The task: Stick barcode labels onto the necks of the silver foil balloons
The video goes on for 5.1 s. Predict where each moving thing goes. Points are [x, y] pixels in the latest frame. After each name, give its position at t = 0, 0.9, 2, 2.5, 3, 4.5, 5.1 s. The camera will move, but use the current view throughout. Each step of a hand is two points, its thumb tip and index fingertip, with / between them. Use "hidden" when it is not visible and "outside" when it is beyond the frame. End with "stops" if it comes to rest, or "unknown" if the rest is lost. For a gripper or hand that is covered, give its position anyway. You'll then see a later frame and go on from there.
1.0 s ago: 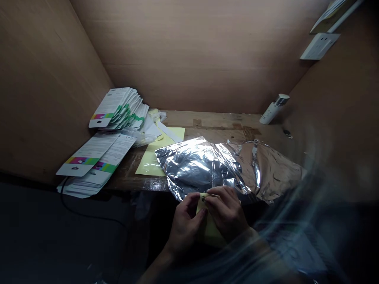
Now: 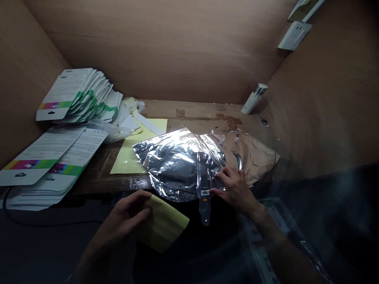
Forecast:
yellow label backing sheet: [163, 224] [182, 211] [180, 196] [184, 213] [185, 238] [157, 232] [157, 227]
silver foil balloon: [203, 163] [192, 107] [183, 114] stops
small barcode label: hidden hidden [179, 192] [183, 191] [189, 197] [203, 188] hidden
left hand: [151, 209]/[153, 200] [181, 188]/[188, 184] [171, 197]/[175, 191] [176, 193]/[174, 198] [176, 197]/[175, 202] [160, 199]/[155, 203] [170, 193]/[170, 194]
right hand: [210, 187]/[216, 179] [188, 89]/[185, 79] [193, 201]/[188, 191] [198, 193]/[188, 186] [200, 201]/[191, 197] [213, 178]/[217, 176] [214, 172]/[221, 175]

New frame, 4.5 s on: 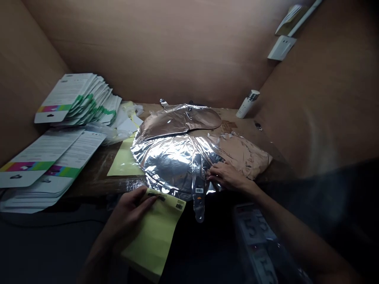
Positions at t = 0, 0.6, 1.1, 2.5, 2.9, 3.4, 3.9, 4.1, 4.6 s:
yellow label backing sheet: [153, 233] [154, 228] [174, 219] [185, 238] [187, 240] [174, 243] [167, 226] [178, 224] [186, 224]
silver foil balloon: [198, 162] [198, 157] hidden [180, 120] stops
small barcode label: hidden hidden hidden [180, 198] [183, 201] [197, 190] [198, 184] hidden hidden
left hand: [157, 201]/[152, 205] [167, 194]/[167, 195] [188, 198]/[201, 200] [175, 197]/[176, 208] [177, 199]/[176, 211] [166, 211]/[162, 225] [166, 199]/[158, 211] [182, 205]/[182, 212] [186, 204]/[186, 211]

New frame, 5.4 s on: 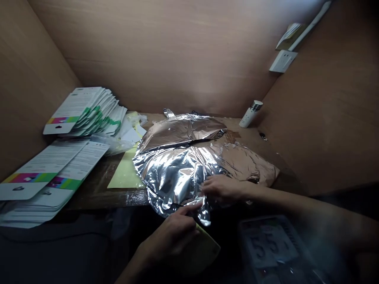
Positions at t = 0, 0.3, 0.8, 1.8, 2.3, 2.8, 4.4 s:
yellow label backing sheet: [197, 251] [193, 250] [196, 244] [194, 244] [196, 246] [197, 249] [214, 267]
silver foil balloon: [200, 173] [198, 167] [189, 164] [194, 155] [183, 151] hidden [181, 138]
left hand: [196, 231]/[190, 240] [191, 227]/[185, 237] [192, 225]/[186, 233] [207, 219]/[205, 224] unknown
right hand: [207, 193]/[210, 195] [204, 182]/[213, 184] [201, 170]/[206, 166] [197, 136]/[201, 136] [154, 136]/[153, 131] unknown

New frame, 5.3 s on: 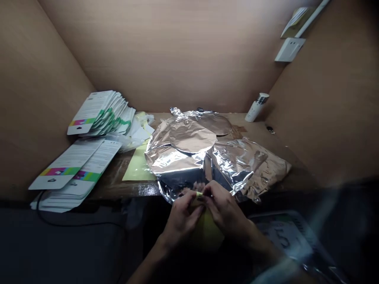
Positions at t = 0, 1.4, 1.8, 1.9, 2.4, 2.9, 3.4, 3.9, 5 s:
yellow label backing sheet: [205, 225] [185, 241] [185, 241] [185, 239] [190, 245] [174, 207] [191, 229] [188, 233] [172, 251]
silver foil balloon: [213, 167] [213, 167] [213, 167] [208, 168] [204, 153] [167, 150] stops
small barcode label: [200, 196] [209, 198] [209, 201] hidden hidden hidden hidden hidden hidden
left hand: [202, 206]/[204, 202] [190, 228]/[195, 234] [190, 227]/[194, 234] [188, 227]/[193, 233] [182, 235]/[193, 233] [164, 198]/[165, 194] [185, 201]/[182, 198] [187, 213]/[186, 207] [170, 222]/[172, 219]
right hand: [206, 198]/[204, 199] [209, 195]/[211, 197] [219, 202]/[217, 191] [226, 203]/[220, 193] [216, 142]/[223, 143] [183, 187]/[181, 187] [209, 201]/[204, 201] [206, 207]/[202, 204] [206, 200]/[208, 203]

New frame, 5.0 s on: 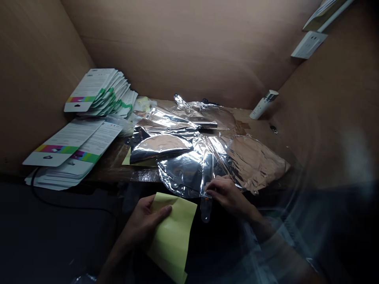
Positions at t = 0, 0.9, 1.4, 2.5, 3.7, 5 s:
yellow label backing sheet: [171, 234] [187, 224] [198, 213] [182, 189] [200, 201] [185, 208]
silver foil balloon: [213, 162] [218, 156] [220, 153] hidden [184, 108] [184, 108]
left hand: [170, 207]/[172, 205] [194, 210]/[206, 212] [203, 198]/[208, 196] [182, 170]/[183, 164] [195, 190]/[196, 193] [183, 198]/[187, 201]

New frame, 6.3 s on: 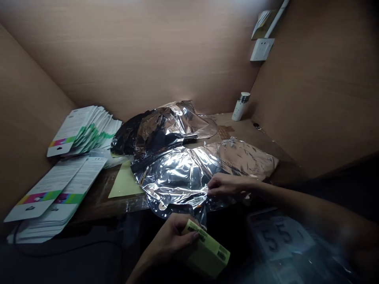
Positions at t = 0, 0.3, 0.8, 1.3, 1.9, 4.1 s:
yellow label backing sheet: [204, 251] [195, 252] [180, 239] [157, 229] [175, 218] [180, 251]
silver foil balloon: [200, 172] [198, 164] [191, 167] [160, 130] [168, 130] [168, 130]
silver foil balloon: hidden [189, 198] [189, 198] [189, 198] [189, 198] [196, 171]
small barcode label: [221, 255] [213, 258] hidden hidden [191, 192] hidden
left hand: [201, 235]/[202, 237] [190, 237]/[191, 241] [215, 213]/[212, 220] [211, 224]/[210, 223] [167, 196]/[168, 203] [176, 241]/[180, 245]
right hand: [208, 196]/[220, 194] [207, 167]/[215, 171] [206, 171]/[209, 169] [159, 112]/[160, 103] [192, 194]/[187, 193] [218, 191]/[225, 192]

